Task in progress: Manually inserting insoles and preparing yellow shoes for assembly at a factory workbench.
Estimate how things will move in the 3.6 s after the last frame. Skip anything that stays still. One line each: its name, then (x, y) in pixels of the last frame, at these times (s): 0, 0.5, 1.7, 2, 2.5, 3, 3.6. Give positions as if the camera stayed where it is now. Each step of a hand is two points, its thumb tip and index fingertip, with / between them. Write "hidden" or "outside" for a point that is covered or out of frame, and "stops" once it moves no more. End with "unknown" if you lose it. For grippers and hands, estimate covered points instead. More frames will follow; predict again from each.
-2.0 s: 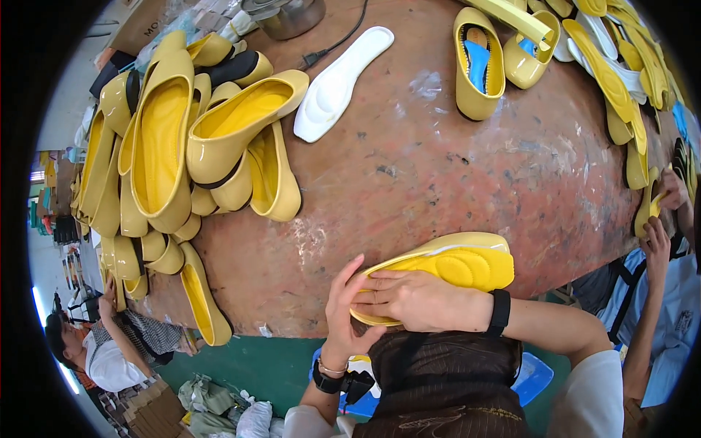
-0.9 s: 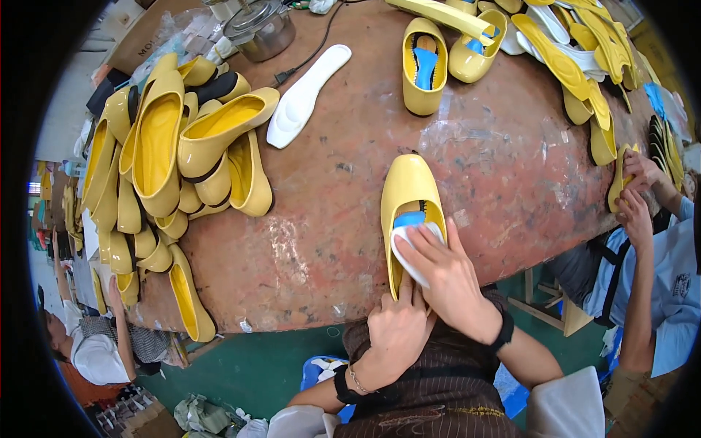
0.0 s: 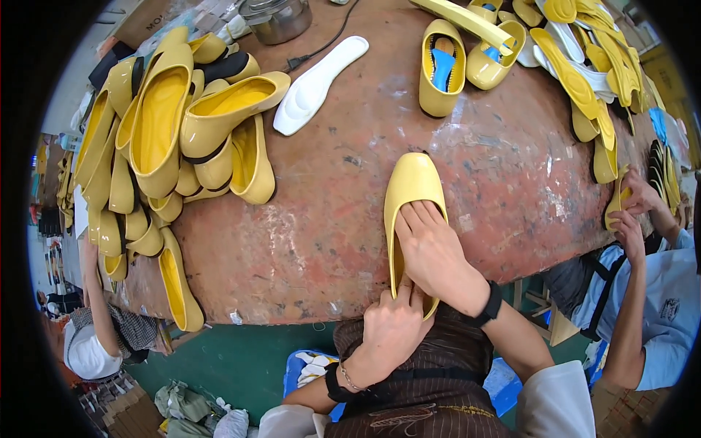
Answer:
glossy yellow shoe: (415, 228) (416, 226) (295, 223) (301, 242) stops
yellow and white insole: (401, 257) (402, 263) (288, 240) (294, 259) stops
yellow shoe with blue shank: hidden hidden (515, 155) (418, 210) (340, 117) (345, 113) (345, 113)
glossy yellow shoe: (441, 68) (441, 68) (441, 68) (441, 68) (441, 68) (458, 104) (424, 249)
yellow and white insole: (564, 71) (564, 71) (564, 71) (564, 71) (554, 74) (606, 193) (479, 238)
left hand: (430, 311)/(415, 302) (428, 313)/(419, 290) (360, 292)/(317, 240) (415, 258)/(416, 220) (359, 169)/(332, 139) (445, 158)/(434, 154) (396, 298)/(342, 246)
right hand: (408, 247)/(403, 215) (402, 231)/(404, 219) (491, 187)/(490, 177) (534, 94)/(532, 85) (540, 84)/(553, 74) (604, 189)/(580, 157) (428, 284)/(414, 259)

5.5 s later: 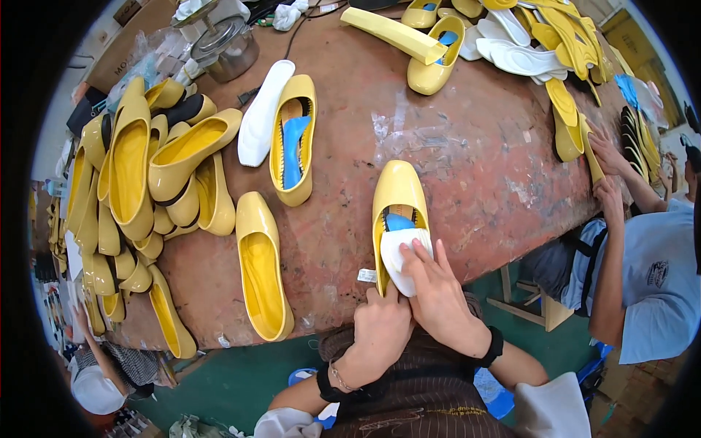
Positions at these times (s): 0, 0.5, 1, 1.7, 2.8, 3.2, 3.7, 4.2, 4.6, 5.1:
glossy yellow shoe: (401, 228) (401, 227) (402, 230) (387, 237) (223, 258) (224, 251) stops
yellow and white insole: (403, 258) (391, 234) (389, 239) (381, 252) (223, 273) stops
glossy yellow shoe: (436, 56) (436, 56) (436, 56) (436, 56) (436, 56) (436, 56) (435, 73) (386, 270) (377, 260) (366, 262)
yellow and white insole: hidden hidden hidden hidden (532, 51) (518, 65) (571, 167) (530, 213) (517, 184) (400, 244)
glossy yellow shoe: hidden hidden (522, 156) (522, 156) (258, 246) (263, 250) stops
left hand: (407, 317)/(397, 291) (411, 312)/(404, 284) (410, 317)/(403, 291) (396, 315)/(392, 287) (287, 308)/(235, 289) (383, 187)/(389, 149) (428, 96)/(428, 63) (433, 286)/(415, 234) (352, 313)/(341, 298) (363, 323)/(272, 280)
right hand: (410, 281)/(403, 262) (402, 249)/(406, 207) (400, 246)/(398, 203) (392, 238)/(374, 229) (376, 195)/(368, 183) (499, 83)/(500, 93) (537, 217)/(516, 167) (495, 202)/(493, 162) (498, 219)/(508, 166) (349, 308)/(335, 293)

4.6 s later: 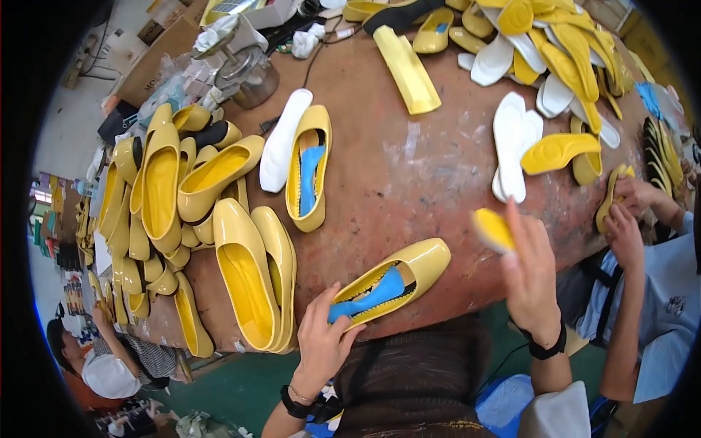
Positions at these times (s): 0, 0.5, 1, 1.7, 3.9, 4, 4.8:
glossy yellow shoe: (386, 285) (373, 286) (369, 289) (370, 292) (317, 265) (295, 249) (232, 267)
yellow and white insole: (496, 231) (404, 272) (392, 279) (362, 293) (293, 277) (266, 269) (229, 286)
left hand: (360, 331)/(350, 317) (367, 342)/(285, 296) (360, 341)/(304, 282) (337, 308)/(328, 296) (345, 357)/(339, 341) (325, 353)/(317, 336) (281, 317)/(225, 316)
right hand: (500, 253)/(513, 199) (356, 327)/(344, 311) (352, 329)/(343, 313) (387, 315)/(376, 302) (458, 206)/(454, 195) (485, 179)/(491, 169) (518, 171)/(518, 155)

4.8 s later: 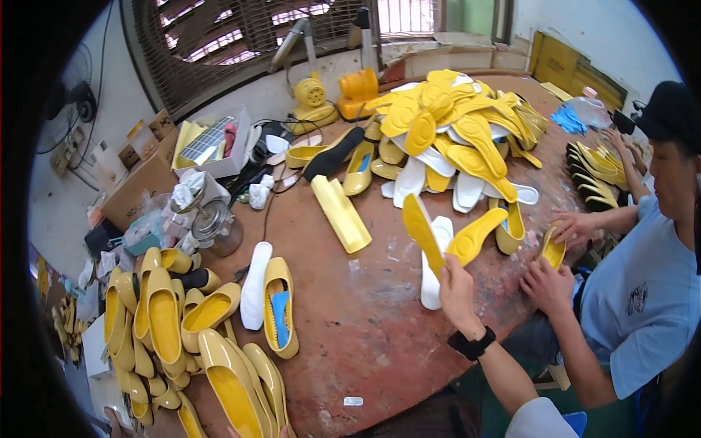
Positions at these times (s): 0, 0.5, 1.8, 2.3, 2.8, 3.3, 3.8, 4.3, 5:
glossy yellow shoe: (252, 392) (181, 410) hidden hidden hidden hidden hidden hidden hidden
glossy yellow shoe: (230, 389) (161, 413) hidden hidden hidden hidden hidden hidden hidden
yellow and white insole: (232, 401) (162, 429) hidden hidden hidden hidden hidden hidden hidden
glossy yellow shoe: (271, 389) (206, 409) hidden hidden hidden hidden hidden hidden hidden
yellow and white insole: (425, 239) (407, 285) (391, 157) (316, 176) (324, 242) (335, 216) (335, 331) (431, 393) (384, 378)
glossy yellow shoe: (334, 153) (334, 153) (334, 153) (334, 153) (334, 153) (340, 186) (283, 328) (295, 356) (322, 393)
glossy yellow shoe: (307, 155) (307, 155) (307, 155) (309, 152) (316, 223) (334, 285) stops
left hand: (277, 426)/(230, 426) outside (287, 420)/(266, 400) outside/(313, 424) (324, 429)/(303, 410) (320, 419)/(297, 399) (320, 420)/(274, 401) (276, 394)/(261, 372) (309, 427)/(303, 419)
right hand: (441, 272)/(438, 259) (426, 288)/(413, 271) (380, 124)/(374, 136) (309, 169)/(310, 166) (325, 234)/(320, 231) (350, 208)/(353, 208) (357, 322)/(337, 309) (444, 368)/(417, 362) (383, 406)/(363, 392)

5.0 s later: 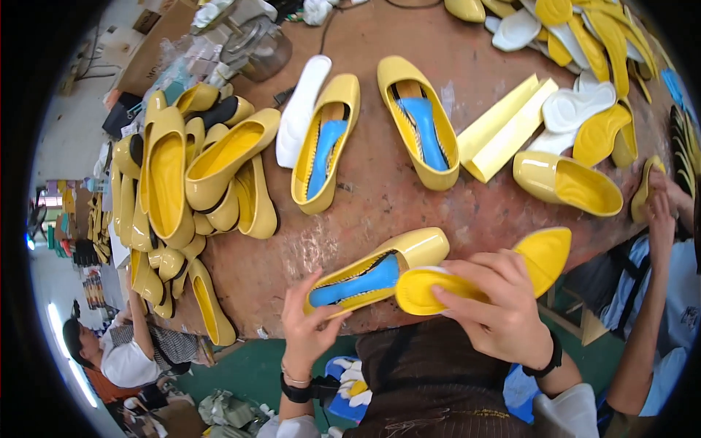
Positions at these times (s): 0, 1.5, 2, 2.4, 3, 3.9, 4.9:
yellow and white insole: (482, 276) (395, 275) (375, 260) (388, 257) (391, 257) (378, 278) (395, 294)
glossy yellow shoe: (376, 272) (352, 271) (356, 284) (386, 272) (390, 267) (373, 263) (392, 254)
left hand: (344, 310)/(339, 300) (335, 309)/(328, 282) (376, 319)/(346, 291) (402, 275)/(369, 250) (396, 259)/(366, 238) (436, 315)/(370, 284) (426, 316)/(378, 275)
right hand: (458, 313)/(442, 288) (347, 324)/(332, 312) (414, 286)/(405, 265) (405, 297)/(425, 246) (406, 254)/(428, 218) (394, 261)/(382, 229) (388, 236)/(388, 217)

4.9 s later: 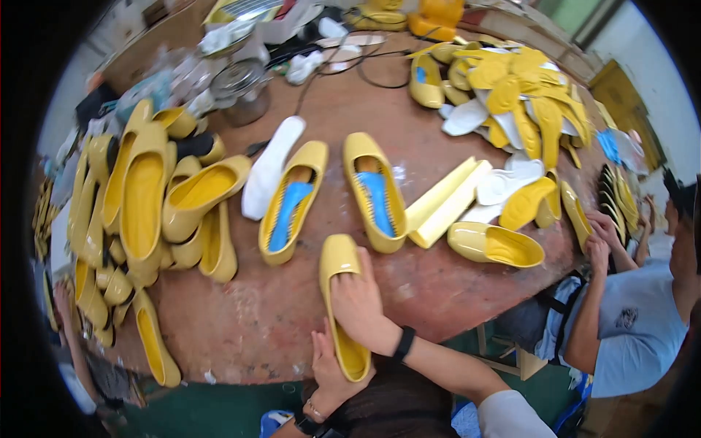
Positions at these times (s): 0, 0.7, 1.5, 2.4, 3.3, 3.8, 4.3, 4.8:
yellow and white insole: (348, 339) (338, 320) (340, 340) (294, 358) (81, 171) stops
glossy yellow shoe: (346, 304) (344, 311) (334, 317) (278, 329) (68, 166) (86, 167) stops
glossy yellow shoe: (375, 192) (375, 192) (375, 192) (375, 192) (375, 192) (375, 192) (360, 192) (324, 325)
glossy yellow shoe: (495, 244) (479, 260) (304, 303) (312, 327) (62, 196) (88, 214) stops
glossy yellow shoe: (576, 217) (576, 217) (468, 233) (333, 350) (59, 226) (92, 239) stops
yellow and white insole: hidden (534, 183) (534, 183) (534, 183) (511, 186) (535, 232) (505, 298) (442, 298)
left hand: (372, 362)/(327, 325) (332, 336)/(339, 297) (341, 340)/(329, 308) (315, 343)/(319, 314) (62, 192)/(49, 190) (129, 182)/(102, 161) (380, 238)/(367, 221) (288, 368)/(287, 360)
right hand: (337, 290)/(338, 274) (523, 271)/(521, 267) (498, 275)/(505, 266) (415, 299)/(412, 287) (498, 206)/(522, 188) (543, 229)/(536, 203) (531, 271)/(505, 252) (425, 332)/(423, 297)

